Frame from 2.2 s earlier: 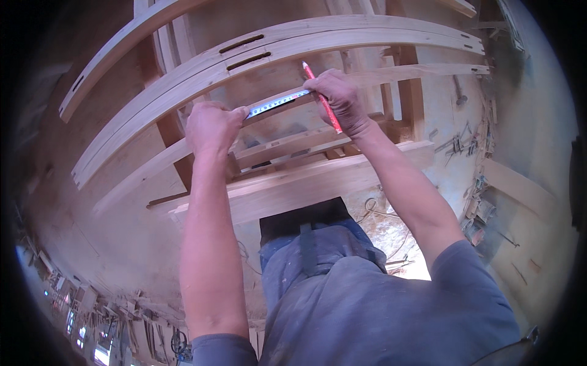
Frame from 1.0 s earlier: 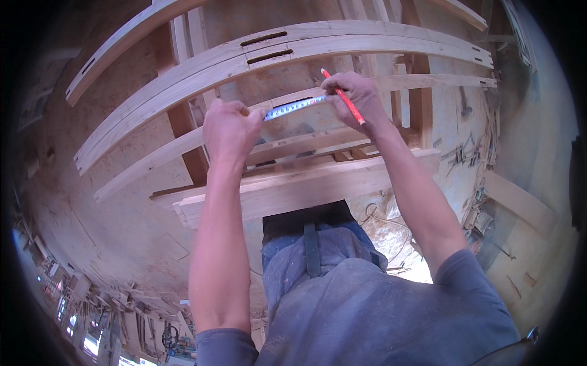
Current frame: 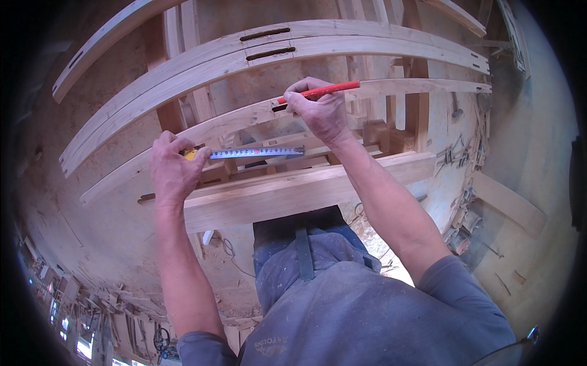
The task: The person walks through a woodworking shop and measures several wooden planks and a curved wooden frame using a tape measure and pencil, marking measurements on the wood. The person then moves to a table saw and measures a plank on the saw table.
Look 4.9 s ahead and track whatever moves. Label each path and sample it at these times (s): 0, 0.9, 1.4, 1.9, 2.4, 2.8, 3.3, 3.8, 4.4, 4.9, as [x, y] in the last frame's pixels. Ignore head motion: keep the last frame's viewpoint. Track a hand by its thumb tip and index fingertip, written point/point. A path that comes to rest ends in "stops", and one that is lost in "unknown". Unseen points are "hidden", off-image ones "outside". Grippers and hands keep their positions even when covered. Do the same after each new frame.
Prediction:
yellow tape measure: [192, 154] [191, 153] [193, 151] [190, 151] [195, 180] [154, 181] [154, 162] [148, 158] [154, 156] [160, 153]
red carpenter pencil: [321, 91] [320, 89] [321, 88] [315, 133] [249, 159] [268, 130] [302, 119] [293, 110] stops
left hand: [206, 153]/[193, 150] [205, 151]/[191, 150] [206, 151]/[193, 149] [205, 148]/[191, 147] [196, 180]/[188, 178] [168, 177]/[157, 176] [172, 157]/[159, 156] [165, 155]/[153, 154] [171, 151]/[159, 150] [176, 147]/[165, 146]
right hand: [287, 94]/[286, 96] [287, 94]/[286, 97] [287, 92]/[287, 95] [288, 132]/[285, 147] [236, 156]/[237, 168] [245, 135]/[246, 150] [277, 120]/[276, 134] [269, 114]/[269, 128] [267, 115]/[268, 127] [270, 119]/[270, 134]

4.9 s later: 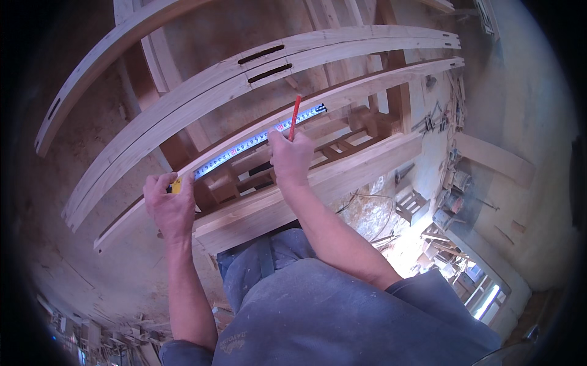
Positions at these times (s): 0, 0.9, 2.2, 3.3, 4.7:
yellow tape measure: [175, 187] [177, 184] [112, 239] [122, 217] [121, 210]
red carpenter pencil: [294, 121] [297, 119] [352, 81] [360, 78] [356, 76]
left hand: [189, 177]/[176, 178] [191, 176]/[179, 177] [105, 245]/[100, 248] [99, 242]/[97, 243] [99, 237]/[97, 238]
right hand: [274, 132]/[277, 146] [273, 128]/[274, 139] [328, 93]/[333, 96] [340, 87]/[341, 90] [340, 85]/[341, 88]

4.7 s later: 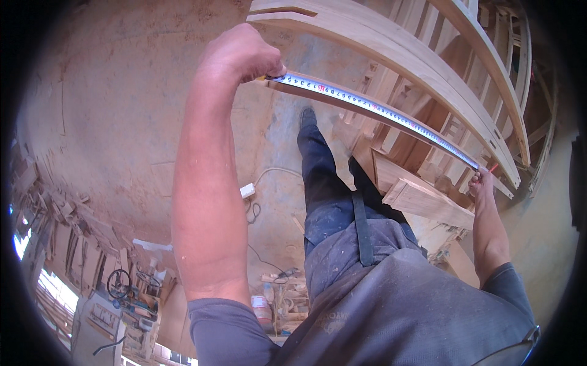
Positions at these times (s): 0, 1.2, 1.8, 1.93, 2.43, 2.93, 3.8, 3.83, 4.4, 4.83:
yellow tape measure: [267, 78] [241, 80] [297, 77] [307, 78] [345, 90] [465, 179] [481, 208] [482, 208] [504, 197] [509, 197]
red carpenter pencil: [491, 170] [485, 167] [479, 167] [477, 165] [474, 164] [492, 219] [498, 219] [498, 217] [505, 196] [505, 193]
left hand: [274, 69]/[257, 66] [263, 75]/[241, 74] [227, 66]/[213, 73] [217, 65]/[207, 70] [198, 63]/[179, 59] [377, 123]/[357, 107] [436, 169]/[431, 161] [437, 169]/[431, 162] [452, 154]/[449, 147] [456, 164]/[452, 160]
right hand: [479, 166]/[480, 169] [470, 162]/[472, 166] [467, 162]/[466, 166] [466, 162]/[464, 166] [466, 162]/[463, 166] [487, 210]/[485, 214] [494, 214]/[493, 216] [495, 212]/[494, 214] [503, 192]/[501, 195] [503, 191]/[501, 194]

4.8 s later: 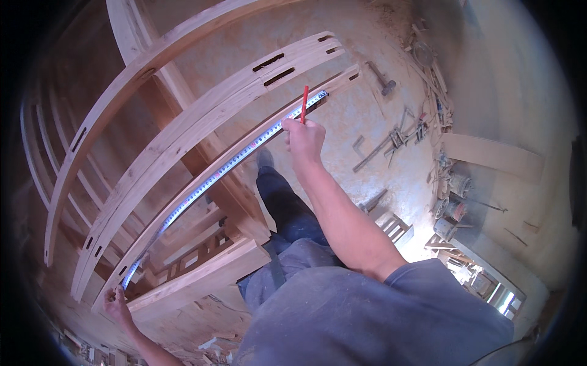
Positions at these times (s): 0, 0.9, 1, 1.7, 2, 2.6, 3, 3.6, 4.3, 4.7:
yellow tape measure: [120, 290] [118, 279] [118, 280] [120, 279] [119, 283] [121, 276] [131, 255] [140, 245] [141, 238] [141, 236]
red carpenter pencil: [304, 107] [311, 107] [311, 106] [313, 104] [312, 104] [343, 83] [355, 72] [354, 71] [357, 64] [355, 64]
left hand: [117, 287]/[113, 290] [115, 283]/[110, 285] [115, 283]/[110, 286] [117, 281]/[113, 284] [118, 283]/[114, 286] [126, 268]/[119, 268] [129, 257]/[122, 257] stops
right hand: [284, 120]/[289, 127] [289, 117]/[293, 124] [289, 117]/[293, 124] [290, 116]/[296, 123] [293, 117]/[299, 123] [319, 95]/[325, 99] [334, 86]/[339, 90] [335, 85]/[338, 86] [338, 80]/[341, 80] [335, 78]/[339, 79]

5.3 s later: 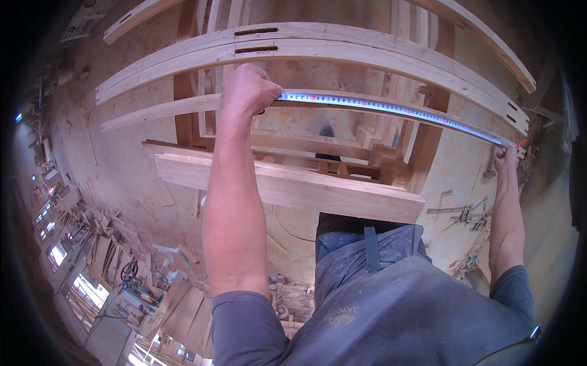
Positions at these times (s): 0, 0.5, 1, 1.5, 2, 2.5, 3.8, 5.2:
yellow tape measure: [279, 96] [278, 96] [276, 97] [265, 97] [277, 96] [298, 94] [288, 95] [288, 96]
red carpenter pencil: [520, 145] [519, 146] [518, 146] [511, 144] [502, 140] [496, 139] stops
left hand: [279, 91]/[268, 94] [278, 91]/[267, 93] [277, 92]/[266, 95] [252, 95]/[242, 99] [234, 94]/[223, 98] [230, 94]/[219, 100] stops
right hand: [502, 142]/[505, 143] [502, 141]/[506, 145] [501, 141]/[506, 144] [502, 140]/[500, 142] [487, 138]/[488, 142] [485, 141]/[480, 141] stops

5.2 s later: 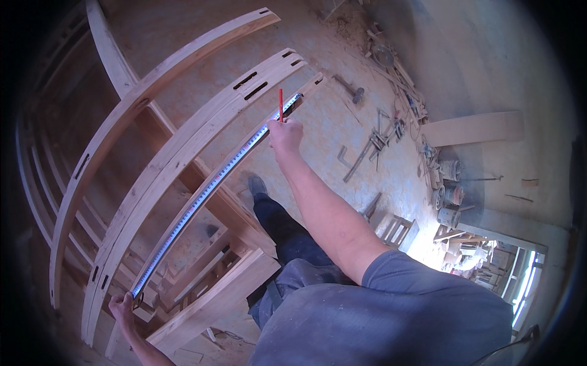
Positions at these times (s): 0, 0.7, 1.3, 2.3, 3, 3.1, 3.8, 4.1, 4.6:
yellow tape measure: [132, 296] [153, 301] [211, 297] [253, 336] [210, 333] [205, 334] [198, 333] [201, 338] [205, 329]
red carpenter pencil: [281, 107] [314, 150] [241, 251] [294, 277] [305, 261] [291, 267] [248, 284] [216, 308] [226, 297]
left hand: [126, 294]/[127, 300] [151, 292]/[148, 295] [212, 289]/[207, 289] [249, 330]/[238, 329] [217, 324]/[206, 322] [213, 326]/[203, 324] [200, 331]/[198, 328] [191, 333]/[194, 328] [210, 324]/[205, 320]
right hand: [273, 125]/[271, 130] [295, 159]/[302, 167] [237, 266]/[245, 272] [285, 291]/[292, 295] [289, 272]/[296, 274] [278, 276]/[286, 280] [247, 296]/[247, 295] [218, 319]/[218, 319] [223, 304]/[228, 309]

